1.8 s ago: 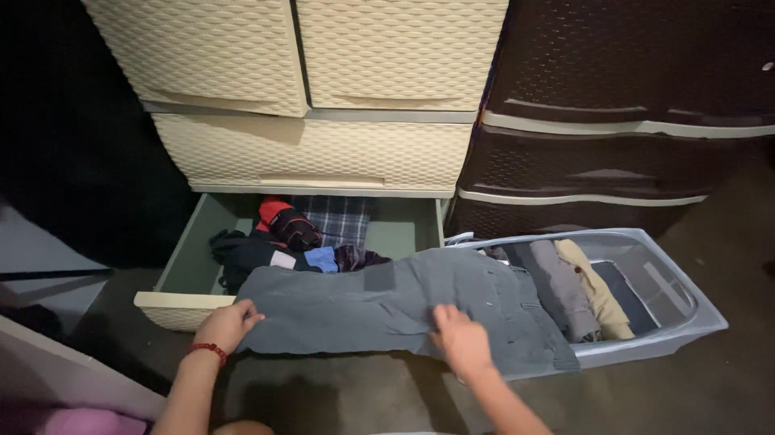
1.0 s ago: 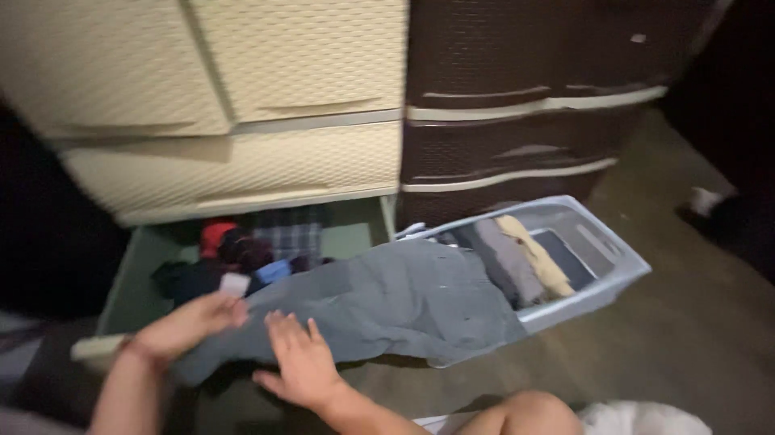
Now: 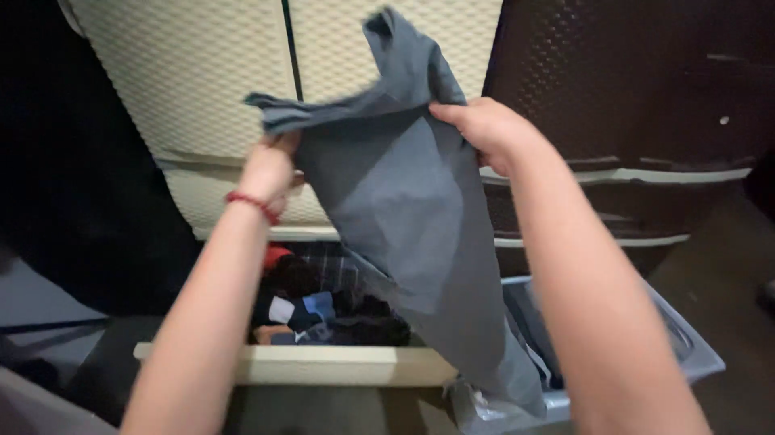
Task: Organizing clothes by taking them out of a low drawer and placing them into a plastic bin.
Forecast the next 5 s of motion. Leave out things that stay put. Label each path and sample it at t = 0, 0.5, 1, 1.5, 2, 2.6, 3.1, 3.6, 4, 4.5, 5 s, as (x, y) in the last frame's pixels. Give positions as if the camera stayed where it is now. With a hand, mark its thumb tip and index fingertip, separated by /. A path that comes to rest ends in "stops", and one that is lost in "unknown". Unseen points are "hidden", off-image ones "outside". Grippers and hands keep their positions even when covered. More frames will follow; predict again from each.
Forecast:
gray trousers: (418, 217) (404, 119) (387, 405) (386, 402) (393, 407) (408, 402) (390, 356) (396, 365) (400, 376) stops
left hand: (293, 132)/(302, 126) (264, 65)/(271, 41) (323, 412)/(338, 413) outside/(325, 432) (323, 418)/(321, 406) (347, 426)/(364, 396) (344, 349)/(342, 343) (356, 380)/(354, 363) (358, 380)/(345, 368) (358, 389)/(340, 394) (344, 364)/(324, 363)
right hand: (432, 105)/(434, 119) (532, 68)/(509, 71) (452, 401)/(441, 417) (442, 409)/(462, 403) (458, 404)/(450, 406) (476, 413)/(469, 380) (439, 380)/(447, 342) (446, 369)/(457, 367) (455, 383)/(467, 395) (449, 380)/(475, 367) (451, 341)/(459, 347)

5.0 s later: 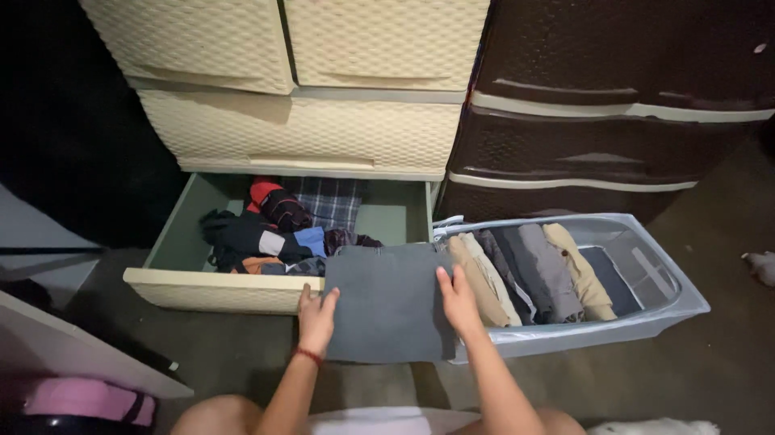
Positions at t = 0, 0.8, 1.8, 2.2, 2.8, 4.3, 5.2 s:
gray trousers: (387, 302) (403, 262) (435, 282) (432, 273) (421, 284) (445, 237) (622, 241)
left hand: (335, 290)/(316, 290) (355, 185)/(374, 189) (383, 295)/(375, 302) (391, 293)/(374, 281) (366, 275)/(360, 274) (419, 211)/(403, 220) (542, 260)/(547, 242)
right hand: (440, 272)/(448, 279) (444, 195)/(474, 167) (486, 292)/(492, 278) (482, 277)/(497, 272) (489, 332)/(482, 287) (452, 272)/(464, 244) (606, 255)/(614, 248)

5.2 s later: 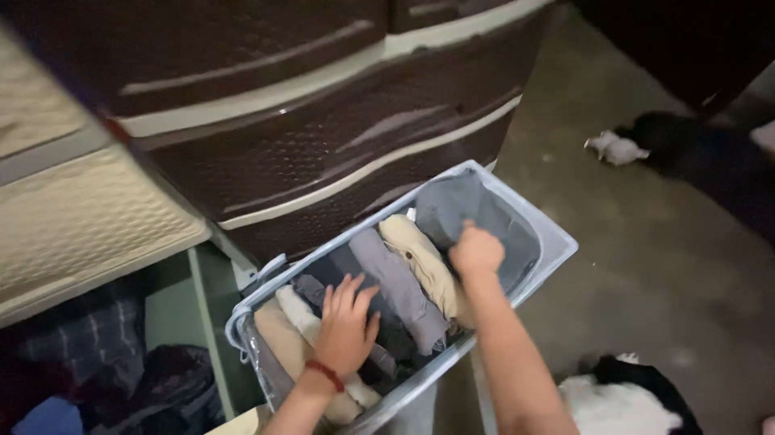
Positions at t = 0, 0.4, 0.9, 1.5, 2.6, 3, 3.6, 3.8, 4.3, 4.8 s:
gray trousers: (472, 220) (462, 269) (456, 292) (453, 304) (437, 259) (455, 254) stops
blue-gray plaid shorts: (85, 344) (85, 344) (85, 344) (85, 344) (85, 344) (85, 344) (85, 344) (85, 344) (99, 335) (84, 363)
left hand: (375, 319)/(372, 291) (471, 226)/(469, 220) (442, 234)/(420, 224) (445, 241)/(433, 233) (401, 288)/(404, 271) unknown
right hand: (461, 248)/(467, 232) (448, 278)/(454, 261) (458, 243)/(456, 274) (443, 256)/(447, 274) (455, 241)/(460, 250) (397, 258)/(410, 241) outside (123, 416)/(150, 386) (132, 309)/(162, 297) (115, 348)/(138, 339)

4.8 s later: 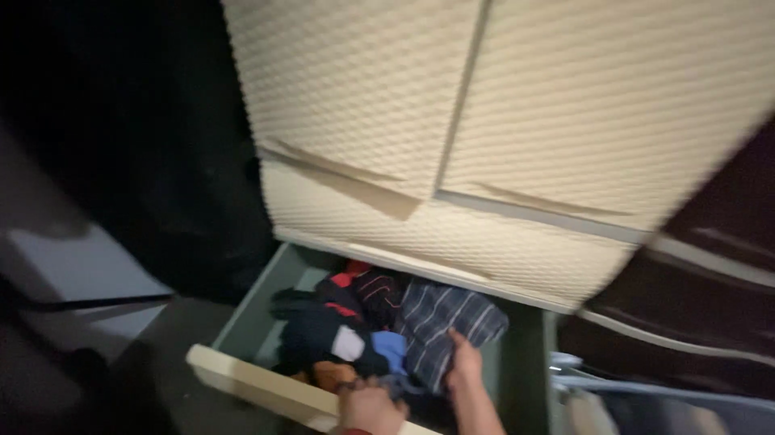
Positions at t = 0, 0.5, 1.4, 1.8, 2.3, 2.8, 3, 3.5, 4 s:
blue-gray plaid shorts: (444, 329) outside outside outside outside outside outside outside outside
left hand: (401, 407)/(379, 389) (417, 412)/(403, 380) outside outside/(445, 424) outside (376, 409)/(364, 393) (376, 430)/(362, 398) (352, 434)/(345, 403) (325, 424)/(318, 397)
right hand: (449, 329)/(448, 330) outside outside outside outside outside outside outside outside

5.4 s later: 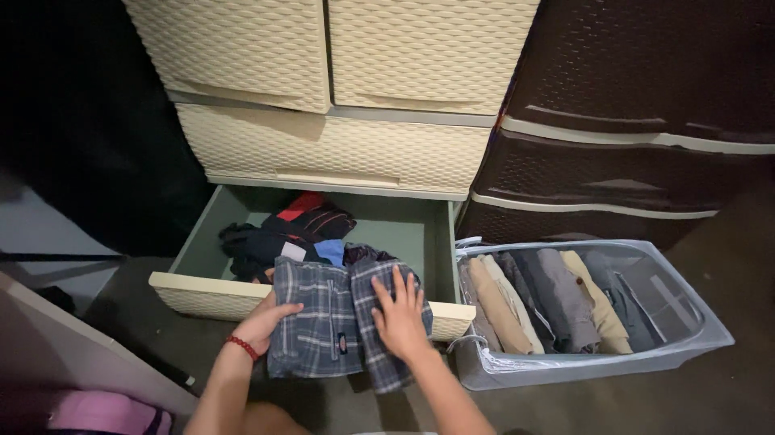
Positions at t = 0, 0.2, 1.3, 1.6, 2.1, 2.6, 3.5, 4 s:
blue-gray plaid shorts: (349, 321) (348, 321) (379, 309) (385, 313) (467, 302) (457, 347) (635, 286) (631, 287)
left hand: (300, 307)/(296, 284) (305, 311)/(300, 285) (385, 295)/(385, 286) (370, 286)/(338, 286) (474, 343)/(487, 297) (475, 254)/(446, 248) (511, 280)/(511, 278) (556, 292)/(543, 266)
right hand: (373, 312)/(374, 282) (369, 301)/(369, 263) (405, 312)/(430, 309) (399, 330)/(433, 308) (483, 312)/(487, 291) (505, 332)/(482, 313) (643, 322)/(637, 306) (639, 318)/(630, 297)

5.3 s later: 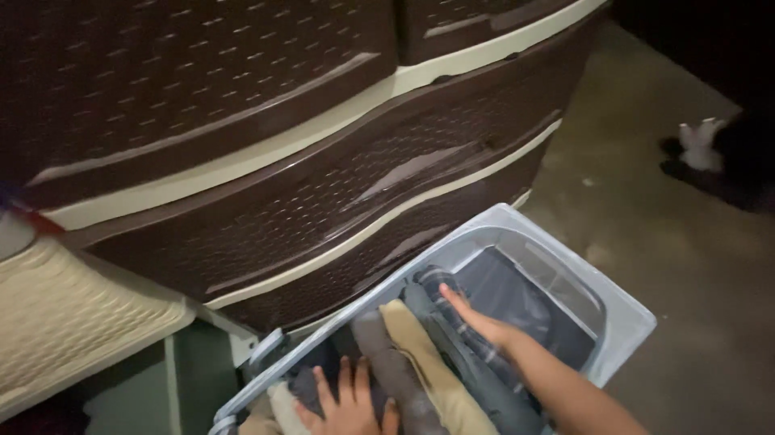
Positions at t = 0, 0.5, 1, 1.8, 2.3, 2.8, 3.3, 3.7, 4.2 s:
blue-gray plaid shorts: (472, 326) (482, 331) (492, 335) hidden hidden hidden (507, 298) stops
left hand: (393, 405)/(362, 354) (474, 269)/(449, 284) (461, 293)/(454, 286) outside outside outside outside outside outside/(239, 420)
right hand: (448, 290)/(456, 290) (459, 320)/(462, 311) (477, 304)/(479, 317) (350, 346)/(367, 307) outside unknown

